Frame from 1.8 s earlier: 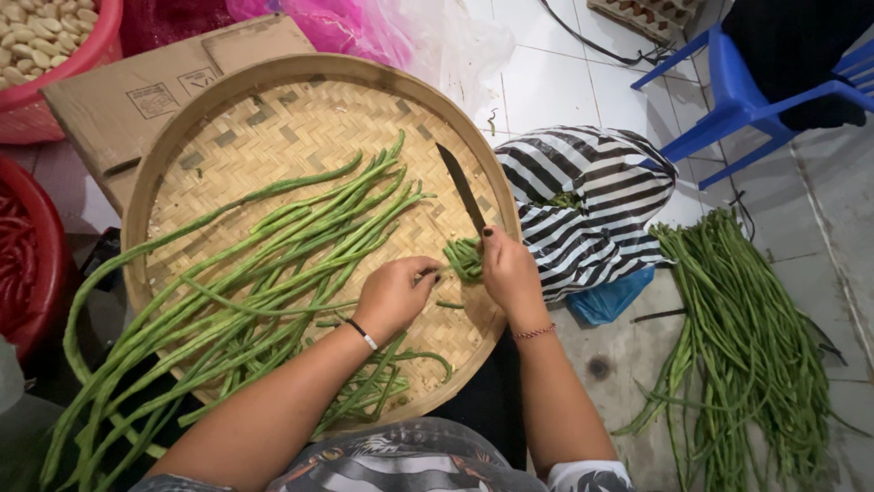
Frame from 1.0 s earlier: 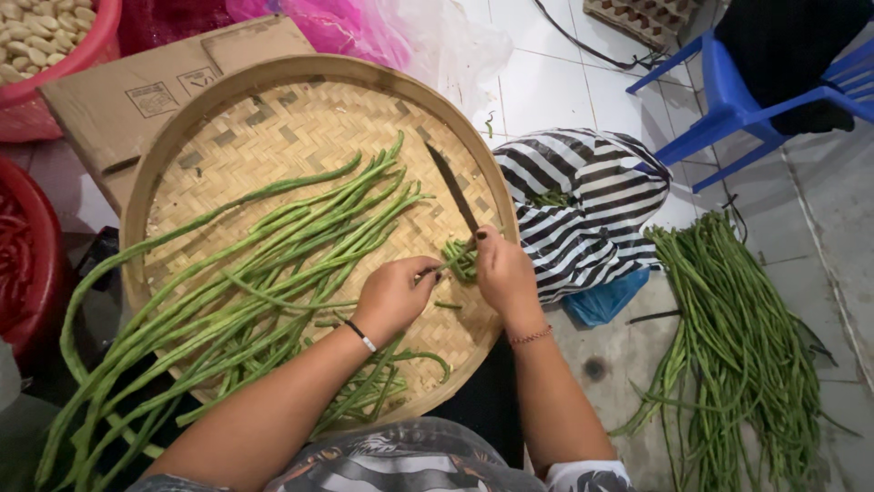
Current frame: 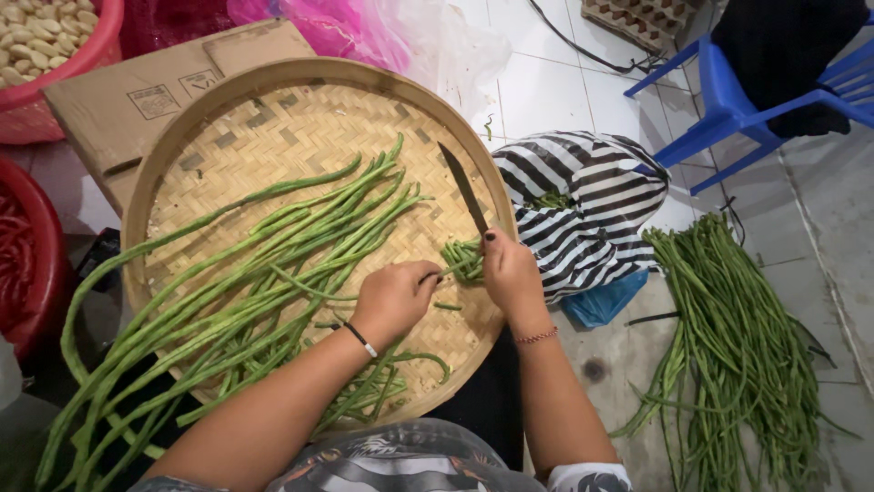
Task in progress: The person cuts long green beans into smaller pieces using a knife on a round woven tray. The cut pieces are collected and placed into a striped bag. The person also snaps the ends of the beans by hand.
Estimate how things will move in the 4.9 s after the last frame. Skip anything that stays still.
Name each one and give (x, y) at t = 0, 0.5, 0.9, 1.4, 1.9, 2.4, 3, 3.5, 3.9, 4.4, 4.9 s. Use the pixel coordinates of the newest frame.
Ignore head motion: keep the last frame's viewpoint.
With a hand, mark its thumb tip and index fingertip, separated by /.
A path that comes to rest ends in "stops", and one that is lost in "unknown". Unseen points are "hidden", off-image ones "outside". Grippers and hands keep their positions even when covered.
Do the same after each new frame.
knife with wooden handle: (474, 212) (435, 236) (479, 214) (465, 217) (483, 212) (464, 218) (491, 207) (482, 213) (495, 209) (496, 212) (471, 221)
long green bean: (352, 299) (351, 295) (351, 286) (431, 263) (440, 267) (442, 262) (448, 262) (458, 264) (461, 261) (460, 262) (451, 263)
right hand: (492, 232)/(483, 246) (457, 253)/(448, 252) (495, 234)/(487, 244) (482, 239)/(472, 233) (499, 233)/(491, 241) (484, 240)/(471, 249) (503, 223)/(493, 247) (496, 231)/(479, 253) (511, 227)/(488, 232) (511, 233)/(495, 253) (490, 243)/(471, 236)

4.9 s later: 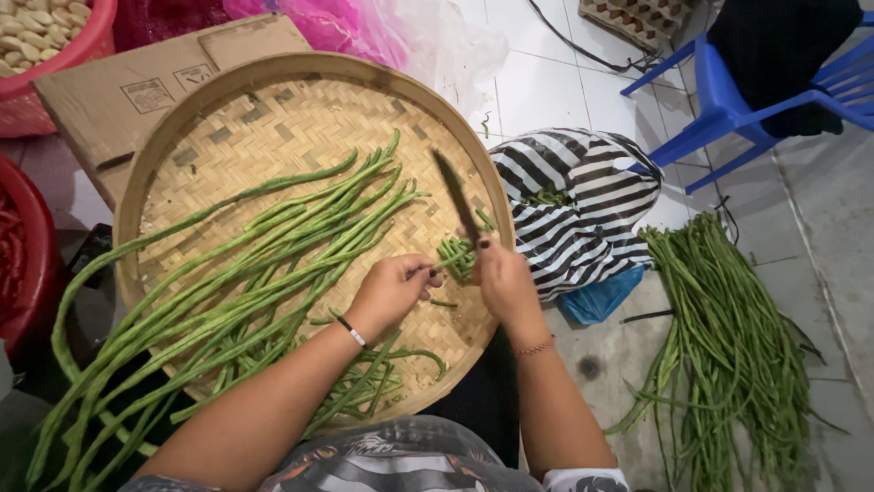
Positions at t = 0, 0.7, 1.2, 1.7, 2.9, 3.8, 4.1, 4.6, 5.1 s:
knife with wooden handle: (466, 219) (458, 222) (452, 225) (556, 281) (540, 322) (444, 369) stops
pale long green bean: hidden hidden hidden hidden hidden (333, 298) (351, 283) stops
left hand: (429, 272)/(439, 270) (430, 268)/(439, 273) (437, 290)/(440, 286) (461, 318)/(458, 315) (339, 273)/(344, 269) (479, 241)/(481, 236) (462, 249)/(457, 250) (472, 246)/(463, 254) (457, 249)/(457, 243)
right hand: (485, 241)/(465, 234) (451, 261)/(441, 247) (474, 244)/(464, 240) (567, 287)/(540, 274) (553, 349)/(541, 324) (497, 249)/(503, 235) (479, 249)/(487, 248) (479, 250)/(489, 256) (475, 256)/(476, 239)

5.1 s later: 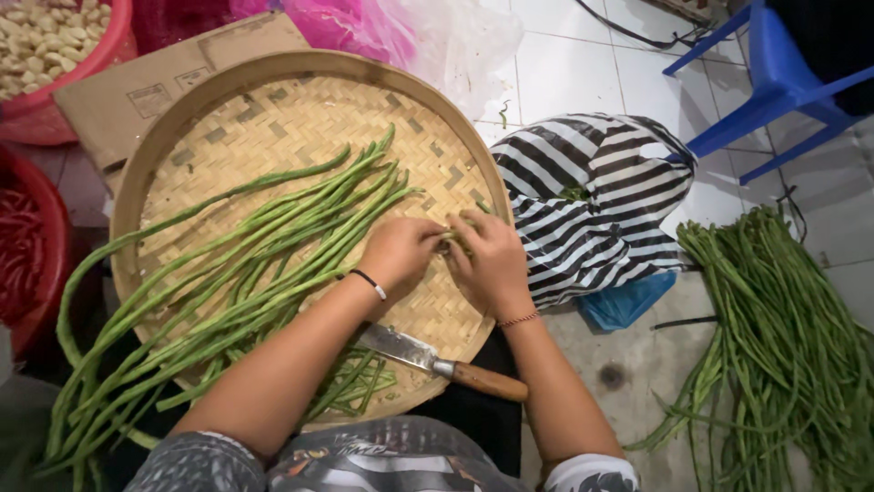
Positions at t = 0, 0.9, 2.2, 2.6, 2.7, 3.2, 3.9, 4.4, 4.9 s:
pale long green bean: (335, 275) (342, 273) (357, 269) (364, 266) (364, 266) (353, 265) (369, 254) (372, 255) (449, 233)
left hand: (440, 237)/(443, 232) (451, 235)/(448, 236) (460, 240)/(451, 246) (459, 243)/(454, 246) (458, 242)/(454, 245) (445, 240)/(447, 233) (452, 237)/(446, 244) (449, 238)/(448, 241) (437, 234)/(440, 229)
right hand: (456, 245)/(456, 227) (462, 241)/(465, 234) (464, 242)/(474, 249) (465, 240)/(474, 246) (465, 238)/(474, 245) (459, 243)/(458, 230) (461, 240)/(467, 246) (462, 239)/(465, 238) (466, 239)/(465, 215)

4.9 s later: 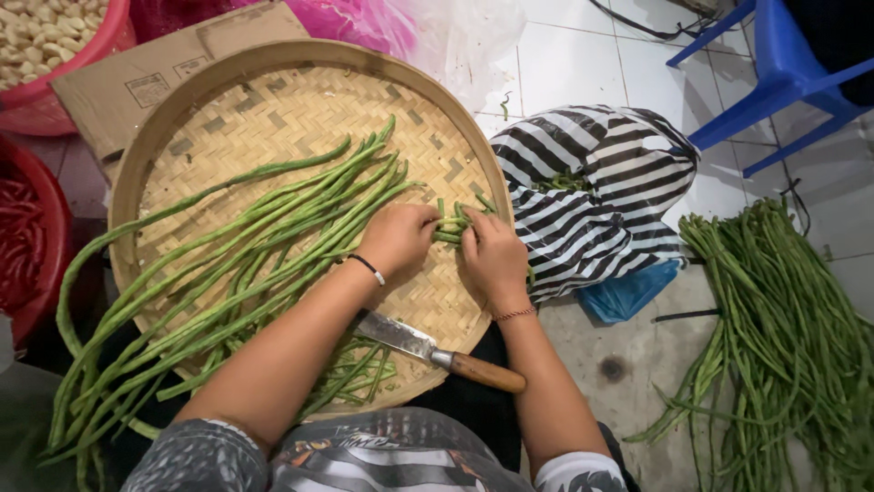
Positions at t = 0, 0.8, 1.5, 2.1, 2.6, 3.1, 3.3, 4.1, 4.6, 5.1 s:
left hand: (436, 224)/(439, 220) (448, 222)/(449, 218) (454, 223)/(453, 226) (443, 226)/(439, 226) (450, 224)/(450, 222) (437, 228)/(438, 223) (443, 226)/(440, 227) (431, 224)/(434, 218) (442, 222)/(441, 223) (449, 222)/(448, 224)
right hand: (465, 228)/(463, 205) (458, 228)/(463, 224) (460, 226)/(468, 228) (454, 231)/(456, 225) (460, 224)/(468, 228) (450, 232)/(451, 224) (457, 229)/(458, 224) (455, 233)/(451, 218) (454, 229)/(460, 228) (456, 228)/(463, 227)

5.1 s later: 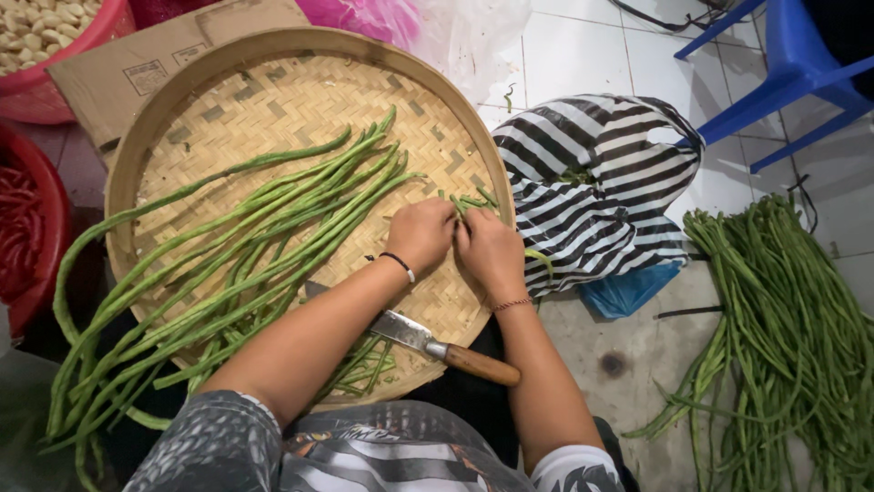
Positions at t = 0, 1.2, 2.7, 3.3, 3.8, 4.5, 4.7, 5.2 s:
knife with wooden handle: (417, 338) (417, 338) (417, 338) (379, 351) (482, 370) (527, 414) (530, 393) (382, 305)
pale long green bean: (457, 217) (461, 216) hidden (365, 365) (365, 365) (365, 365) (365, 365) hidden
long green bean: hidden hidden hidden hidden hidden (269, 301) (298, 297) (326, 330)
left hand: (454, 218)/(452, 220) (458, 222)/(452, 226) (194, 255)/(201, 234) (234, 324)/(243, 304) (329, 251)/(332, 245) (274, 233)/(283, 217) (275, 249)/(288, 244) (313, 347)/(327, 327)
right hand: (460, 224)/(467, 223) (463, 223)/(469, 228) (334, 308)/(324, 283) (398, 370)/(397, 334) (495, 393)/(481, 350) (542, 431)/(519, 385) (564, 421)/(540, 386) (396, 324)/(397, 340)

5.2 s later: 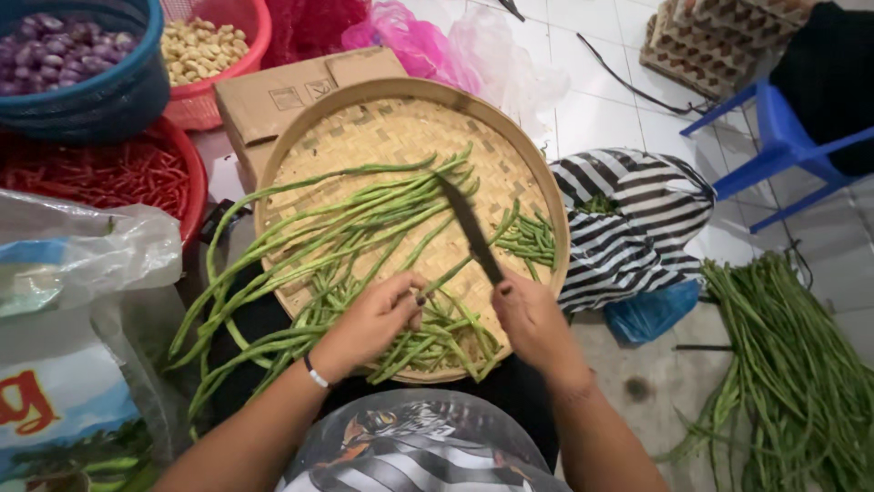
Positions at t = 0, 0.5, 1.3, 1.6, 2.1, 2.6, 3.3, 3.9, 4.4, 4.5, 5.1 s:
knife with wooden handle: (489, 262) (456, 261) (599, 246) (574, 219) (547, 200) (525, 203) (528, 195) (505, 207) (525, 200) stops
long green bean: (426, 291) (420, 309) (515, 213) (539, 227) (507, 243) (494, 236) (494, 238) (493, 245) (494, 245) (489, 243) (494, 235)
left hand: (415, 302)/(425, 290) (415, 319)/(423, 317) (508, 218)/(516, 220) (530, 235)/(540, 236) (495, 250)/(503, 251) (488, 239)/(493, 237) (486, 241)/(492, 240) (489, 249)/(499, 255) (487, 253)/(492, 261) (486, 249)/(490, 257) (488, 241)/(495, 242)
right hand: (501, 275)/(491, 297) (470, 268)/(452, 287) (618, 259)/(581, 237) (593, 232)/(568, 232) (560, 211)/(550, 225) (540, 214)/(533, 236) (540, 207)/(535, 225) (520, 216)/(511, 227) (535, 211)/(530, 226) (536, 208)/(532, 226) (544, 211)/(533, 223)

